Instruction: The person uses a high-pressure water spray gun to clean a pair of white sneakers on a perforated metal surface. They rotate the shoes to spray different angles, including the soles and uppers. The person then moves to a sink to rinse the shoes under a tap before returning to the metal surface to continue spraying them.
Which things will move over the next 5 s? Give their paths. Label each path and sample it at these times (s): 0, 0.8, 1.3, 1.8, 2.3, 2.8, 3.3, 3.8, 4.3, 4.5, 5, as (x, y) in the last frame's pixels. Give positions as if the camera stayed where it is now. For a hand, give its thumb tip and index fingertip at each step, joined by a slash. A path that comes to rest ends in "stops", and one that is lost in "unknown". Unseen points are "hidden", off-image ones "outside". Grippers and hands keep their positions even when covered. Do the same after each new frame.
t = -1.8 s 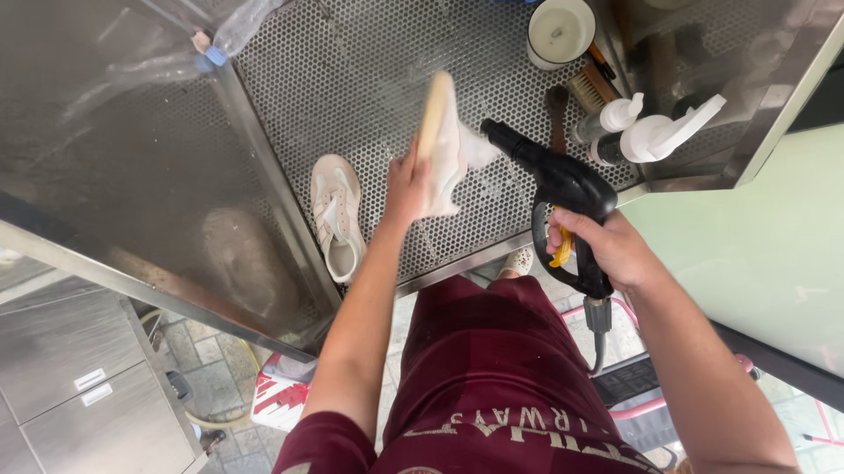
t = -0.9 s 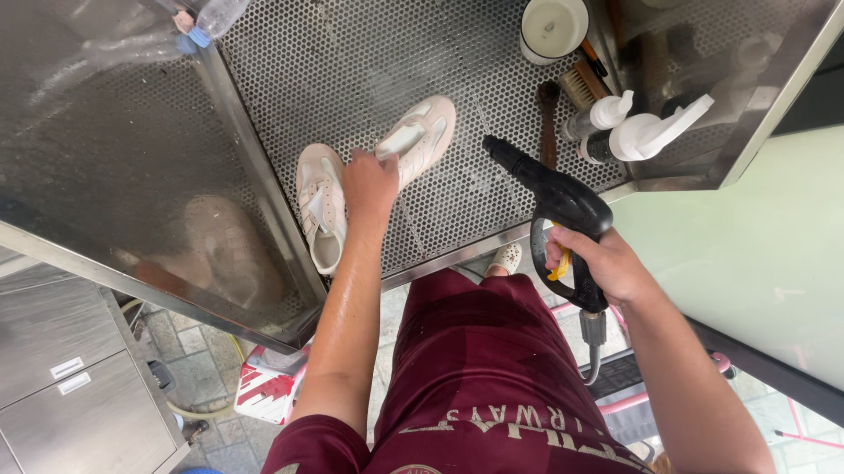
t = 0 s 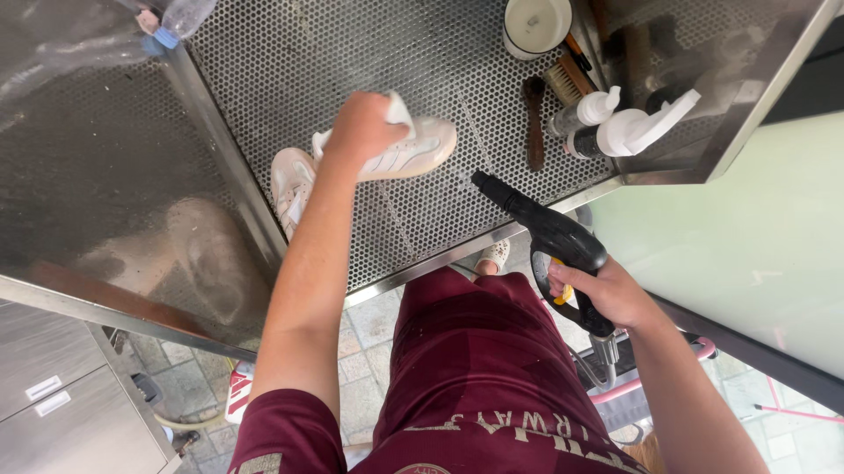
white and beige sneaker: (393, 149) (398, 127) (372, 133) (391, 131) (386, 133) (378, 137) (396, 148) (398, 166) (400, 162) (410, 164) (409, 160)
black spray gun: (554, 233) (559, 234) (542, 238) (535, 237) (540, 237) (552, 242) (550, 238) (498, 240) (463, 200) (467, 193) (503, 195)
left hand: (404, 131)/(394, 117) (442, 132)/(440, 120) (429, 176)/(413, 150) (379, 123)/(395, 128) (376, 125)/(390, 123) (398, 143)/(393, 133) (399, 158)/(389, 167) (363, 173)/(356, 114) (388, 168)/(403, 159) (398, 162)/(405, 152) (403, 165)/(395, 161)
right hand: (551, 267)/(554, 272) (554, 272)/(556, 278) (540, 274)/(541, 276) (532, 274)/(539, 282) (534, 276)/(543, 279) (551, 288)/(550, 280) (546, 281)/(545, 276) (502, 278)/(506, 280) (463, 229)/(478, 231) (466, 221)/(479, 232) (507, 228)/(507, 234)

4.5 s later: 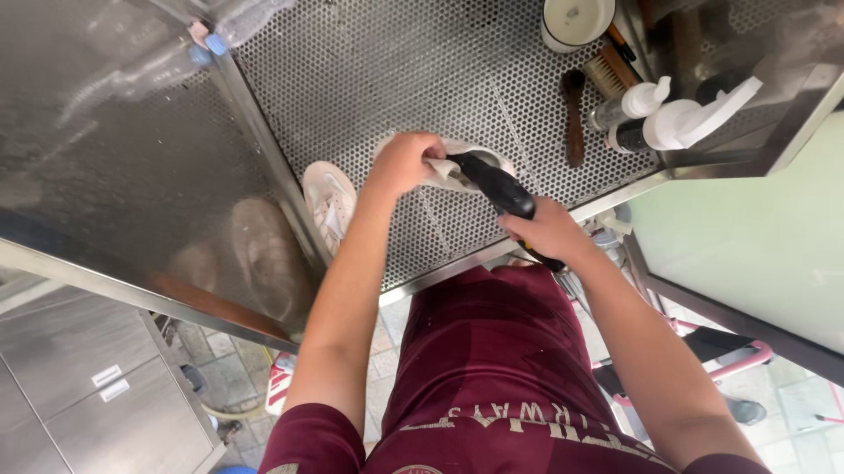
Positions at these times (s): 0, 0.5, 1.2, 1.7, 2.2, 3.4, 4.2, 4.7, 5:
white and beige sneaker: (443, 163) (442, 159) (422, 160) (432, 173) (429, 177) (427, 178) (425, 182) stops
black spray gun: (502, 191) (541, 193) (513, 202) (508, 200) (492, 199) stops
left hand: (431, 162)/(438, 152) (435, 165)/(428, 161) (430, 171)/(412, 164) (436, 215)/(430, 130) (454, 205)/(453, 160) (454, 211)/(456, 166) (452, 215)/(452, 170) stops
right hand: (502, 220)/(515, 231) (546, 226)/(546, 232) (524, 236)/(521, 240) (517, 229)/(516, 231) (498, 226)/(505, 232) stops

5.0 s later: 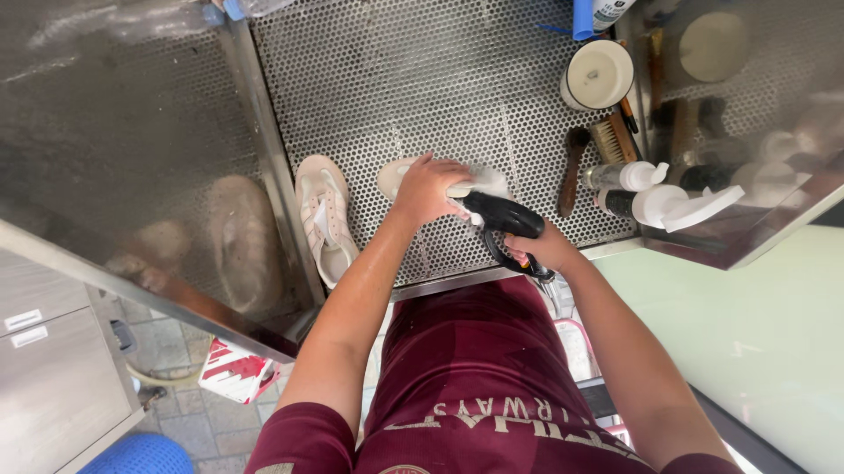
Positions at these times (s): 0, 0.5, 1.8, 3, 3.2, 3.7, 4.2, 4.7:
white and beige sneaker: (442, 182) (443, 186) (514, 198) (464, 183) (467, 180) (475, 183) (475, 183) (426, 182)
white and beige sneaker: (324, 219) (324, 219) (324, 219) (324, 219) (324, 219) (404, 205) (548, 121) (516, 160)
black spray gun: (506, 216) (519, 224) (617, 263) (621, 268) (628, 271) (623, 269) (639, 268) (611, 263)
left hand: (464, 218)/(472, 179) (462, 219)/(473, 176) (494, 190)/(533, 200) (460, 188)/(483, 175) (470, 184)/(477, 178) (430, 243)/(424, 246) (543, 179)/(543, 180) (462, 224)/(448, 202)
right hand: (507, 244)/(511, 244) (521, 252)/(527, 253) (609, 297)/(608, 293) (621, 305)/(619, 302) (624, 308)/(622, 306) (620, 304)/(619, 300) (629, 303)/(629, 298) (604, 291)/(601, 292)

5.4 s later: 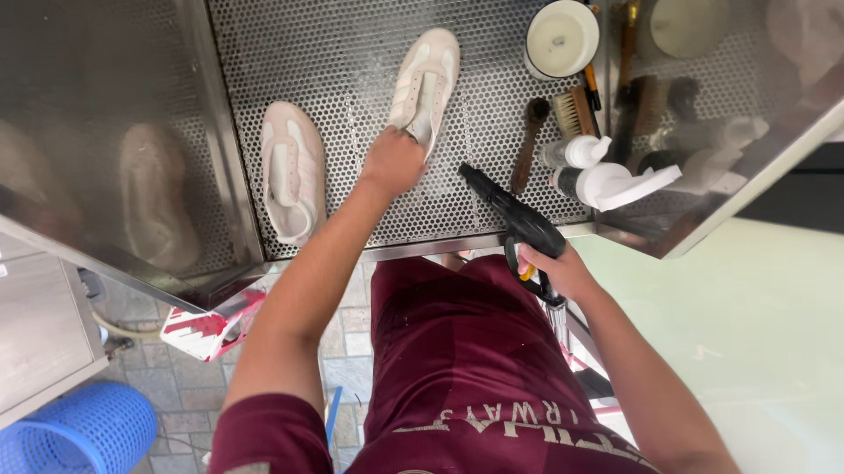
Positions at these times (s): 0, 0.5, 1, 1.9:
white and beige sneaker: (423, 97) (401, 48) (405, 55) (410, 56)
black spray gun: (524, 224) (579, 231) (571, 252) (545, 267)
left hand: (425, 169)/(410, 163) (439, 74)/(422, 91) (442, 77)/(428, 90) (442, 87)/(432, 95)
right hand: (523, 249)/(524, 259) (588, 254)/(569, 270) (582, 272)/(558, 289) (552, 286)/(528, 302)

